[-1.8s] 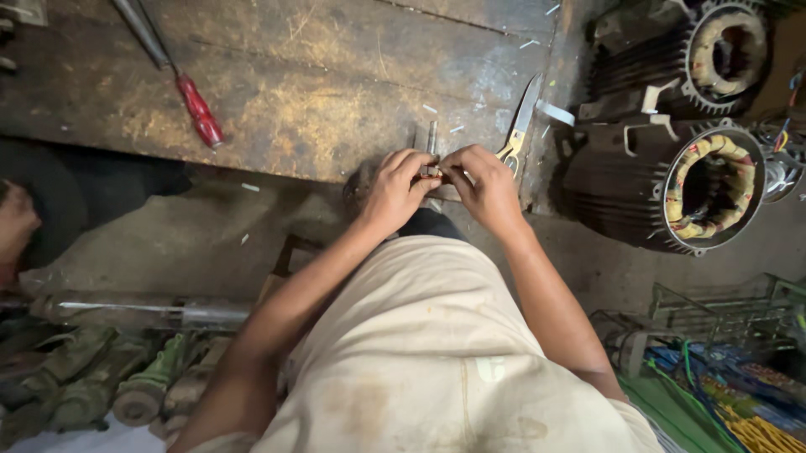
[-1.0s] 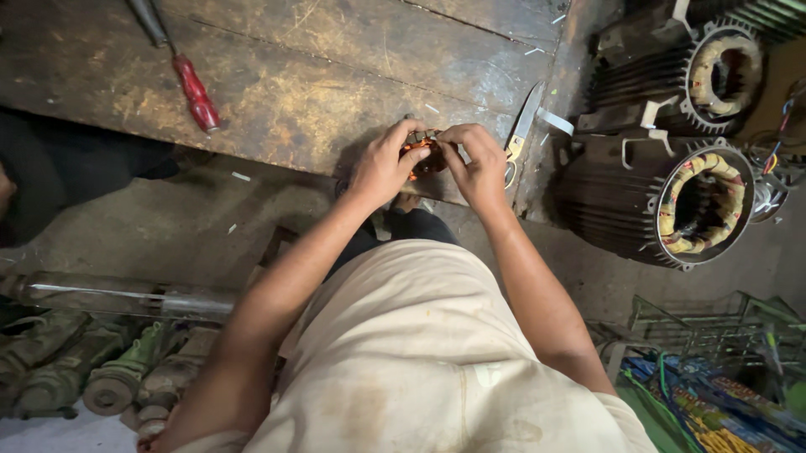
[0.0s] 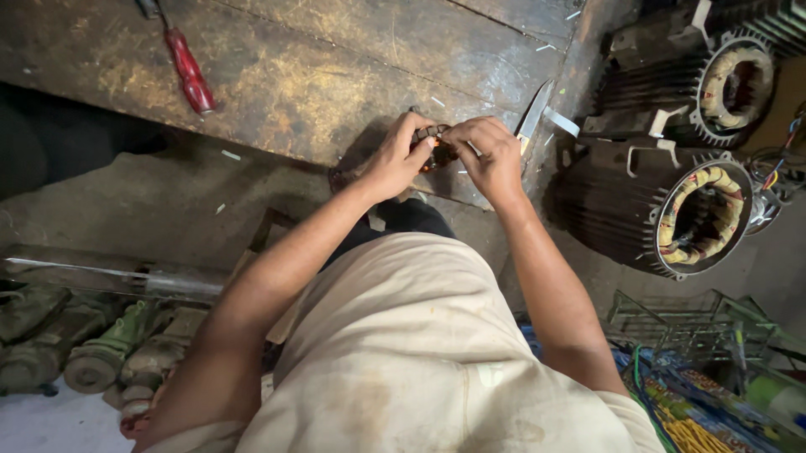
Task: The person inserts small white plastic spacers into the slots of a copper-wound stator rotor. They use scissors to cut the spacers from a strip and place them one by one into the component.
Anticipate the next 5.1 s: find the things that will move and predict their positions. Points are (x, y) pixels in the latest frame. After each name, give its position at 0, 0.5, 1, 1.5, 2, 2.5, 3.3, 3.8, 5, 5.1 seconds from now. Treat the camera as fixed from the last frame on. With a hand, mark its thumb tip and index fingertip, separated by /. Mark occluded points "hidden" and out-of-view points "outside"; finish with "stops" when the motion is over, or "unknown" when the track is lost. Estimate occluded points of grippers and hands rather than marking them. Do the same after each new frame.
small copper-wound stator with shaft: (435, 147) (436, 149) (436, 148) (439, 145) (438, 149) (437, 150) (434, 147) (432, 144) (437, 182) (438, 190)
small white plastic spacer: (440, 138) (448, 141) (448, 141) (457, 136) (447, 140) (446, 139) hidden hidden hidden hidden
left hand: (431, 143)/(428, 128) (434, 146)/(432, 128) (433, 143)/(432, 128) (433, 146)/(432, 127) (434, 146)/(433, 129) (435, 145)/(431, 129) (436, 144)/(431, 126) (427, 141)/(424, 124) (437, 194)/(437, 172) (436, 203)/(438, 179)
right hand: (450, 143)/(453, 137) (455, 147)/(456, 139) (452, 144)/(454, 137) (464, 144)/(467, 136) (456, 149)/(460, 145) (455, 145)/(458, 139) (453, 147)/(452, 138) (442, 139)/(455, 124) (449, 192)/(457, 170) (452, 200)/(461, 181)

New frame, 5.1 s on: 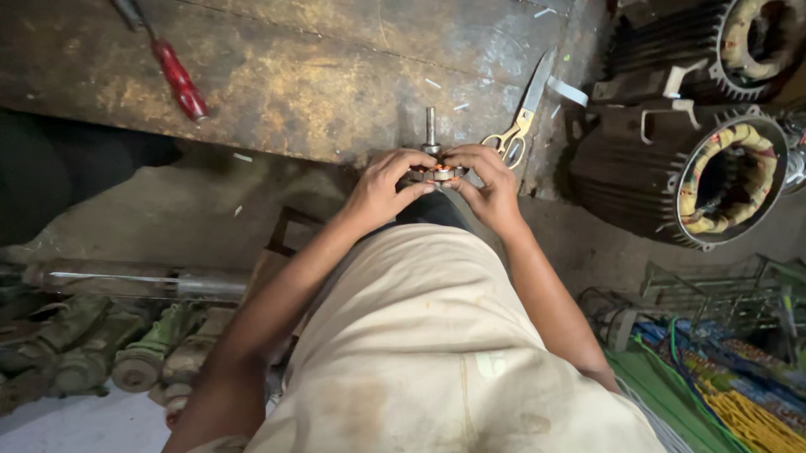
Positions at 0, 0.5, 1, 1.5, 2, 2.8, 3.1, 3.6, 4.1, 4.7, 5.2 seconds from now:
small copper-wound stator with shaft: (433, 174) (419, 142) (406, 140) (407, 143) (420, 129) stops
gold-handled scissors: (524, 118) (524, 118) (524, 118) (524, 118) (569, 115) (573, 191) (559, 158) (542, 158) (528, 163) (554, 133) (558, 106)
long white plastic strip: (568, 91) (568, 91) (568, 91) (568, 91) (568, 91) (552, 57) (553, 88) (544, 83) (542, 98) (557, 90) (557, 90)
small white plastic spacer: hidden hidden hidden hidden hidden hidden hidden hidden hidden (537, 129) (535, 190)
left hand: (427, 187)/(426, 162) (416, 138)/(406, 113) (408, 129)/(411, 114) (411, 136)/(403, 119) (547, 110)/(560, 93) (534, 96)/(541, 88) (531, 97)/(530, 84) (523, 100)/(524, 90) (515, 108)/(516, 98) (533, 132)/(530, 128) (525, 186)/(525, 179)
right hand: (444, 182)/(450, 162) (431, 144)/(438, 124) (426, 133)/(427, 126) (427, 139)/(427, 129) (512, 148)/(530, 145) (540, 219)/(542, 233) (537, 185)/(535, 203) (533, 188)/(540, 207) (527, 195)/(538, 213) (558, 168)/(552, 172) (555, 195)/(562, 185)

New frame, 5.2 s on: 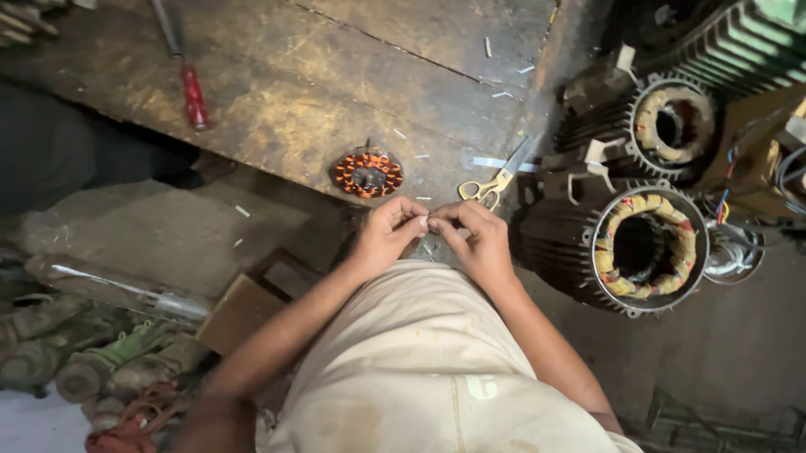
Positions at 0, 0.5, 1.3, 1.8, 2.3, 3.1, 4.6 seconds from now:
small white plastic spacer: (426, 221) (406, 211) (358, 203) (346, 196) (324, 193) (340, 154) (335, 156)
left hand: (424, 221)/(426, 216) (400, 211)/(400, 206) (361, 206)/(361, 199) (338, 201)/(339, 197) (323, 196)/(326, 189) (324, 162)/(323, 142) (346, 164)/(342, 150)
right hand: (433, 222)/(439, 215) (407, 226)/(413, 216) (354, 210)/(358, 203) (356, 198)/(360, 187) (328, 207)/(333, 198) (345, 162)/(345, 153) (348, 164)/(344, 155)

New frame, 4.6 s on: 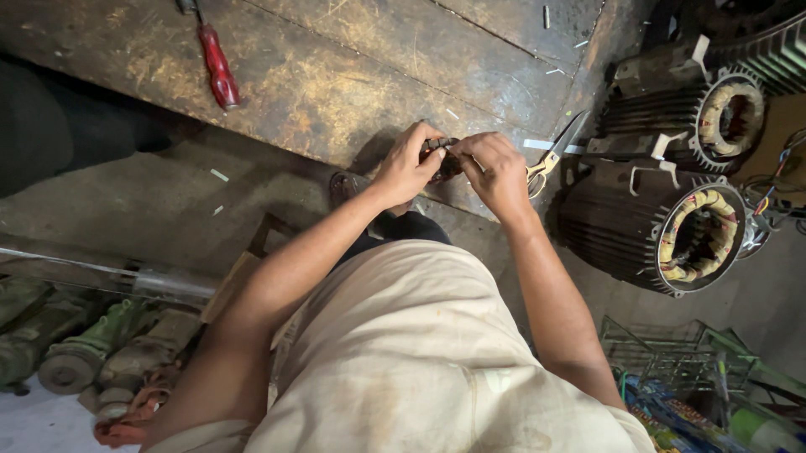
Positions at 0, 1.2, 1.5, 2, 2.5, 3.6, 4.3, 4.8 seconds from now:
small copper-wound stator with shaft: (440, 159) (432, 164) (433, 162) (440, 180) (444, 161) (457, 155) stops
gold-handled scissors: (550, 160) (550, 160) (550, 160) (550, 160) (550, 160) (558, 182) (537, 196) (540, 195)
long white plastic strip: (553, 146) (553, 146) (553, 146) (553, 146) (553, 146) (569, 156) (566, 153) (569, 173)
left hand: (441, 152)/(436, 136) (436, 151)/(430, 136) (438, 148)/(432, 136) (435, 191)/(436, 165) (445, 162)/(443, 136) (549, 139)/(549, 132) (540, 147)/(540, 139) (545, 151)/(543, 145)
right hand: (459, 158)/(460, 150) (447, 155)/(454, 144) (445, 150)/(455, 148) (454, 189)/(462, 167) (455, 166)/(465, 145) (551, 203)/(541, 206) (536, 217)/(520, 230) (536, 215)/(524, 227)

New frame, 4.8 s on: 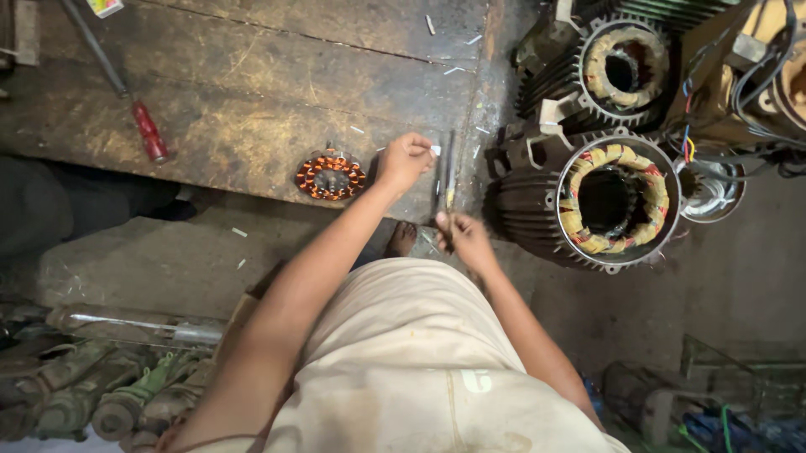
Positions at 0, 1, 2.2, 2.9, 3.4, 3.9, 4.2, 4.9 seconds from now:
small copper-wound stator with shaft: (331, 176) (331, 176) (331, 176) (331, 176) (326, 177) (327, 177) (325, 178) (328, 194)
gold-handled scissors: (450, 195) (468, 153) stops
long white plastic strip: (466, 169) (468, 211) stops
small white plastic spacer: (436, 150) (364, 220) (337, 201) (327, 188) (314, 165) (300, 158) (296, 158) (304, 185)
left hand: (434, 152)/(433, 147) (361, 218)/(362, 214) (340, 198)/(339, 194) (327, 184)/(330, 180) (293, 181)/(277, 159) (298, 169)/(290, 151) (296, 174)/(288, 156) (305, 200)/(299, 181)
right hand: (442, 216)/(438, 230) (369, 231)/(369, 220) (342, 210)/(339, 203) (322, 201)/(321, 188) (324, 175)/(322, 167) (306, 160)/(306, 152) (306, 161)/(305, 153) (315, 197)/(307, 188)

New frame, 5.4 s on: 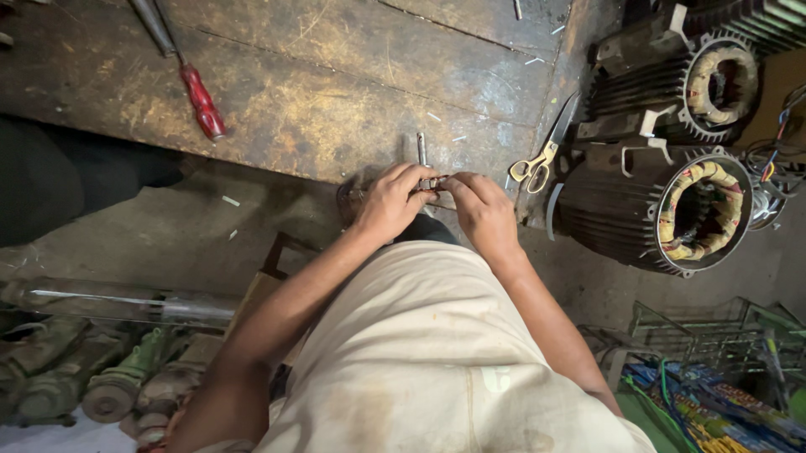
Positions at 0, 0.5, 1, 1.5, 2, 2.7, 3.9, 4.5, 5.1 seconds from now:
small copper-wound stator with shaft: (429, 184) (429, 182) (418, 165) stops
small white plastic spacer: (441, 181) (441, 176) (431, 159) (425, 158) (431, 161) (422, 162) (419, 156) hidden hidden
left hand: (432, 194)/(431, 176) (432, 192)/(429, 166) (415, 163)/(414, 140) (417, 163)/(412, 142) (417, 167)/(412, 146) (411, 162)/(413, 150) (416, 165)/(411, 149) stops
right hand: (456, 193)/(446, 180) (459, 180)/(454, 171) (439, 161)/(436, 149) (432, 159)/(430, 153) (439, 164)/(437, 156) (434, 168)/(435, 164) (430, 170)/(428, 158) stops

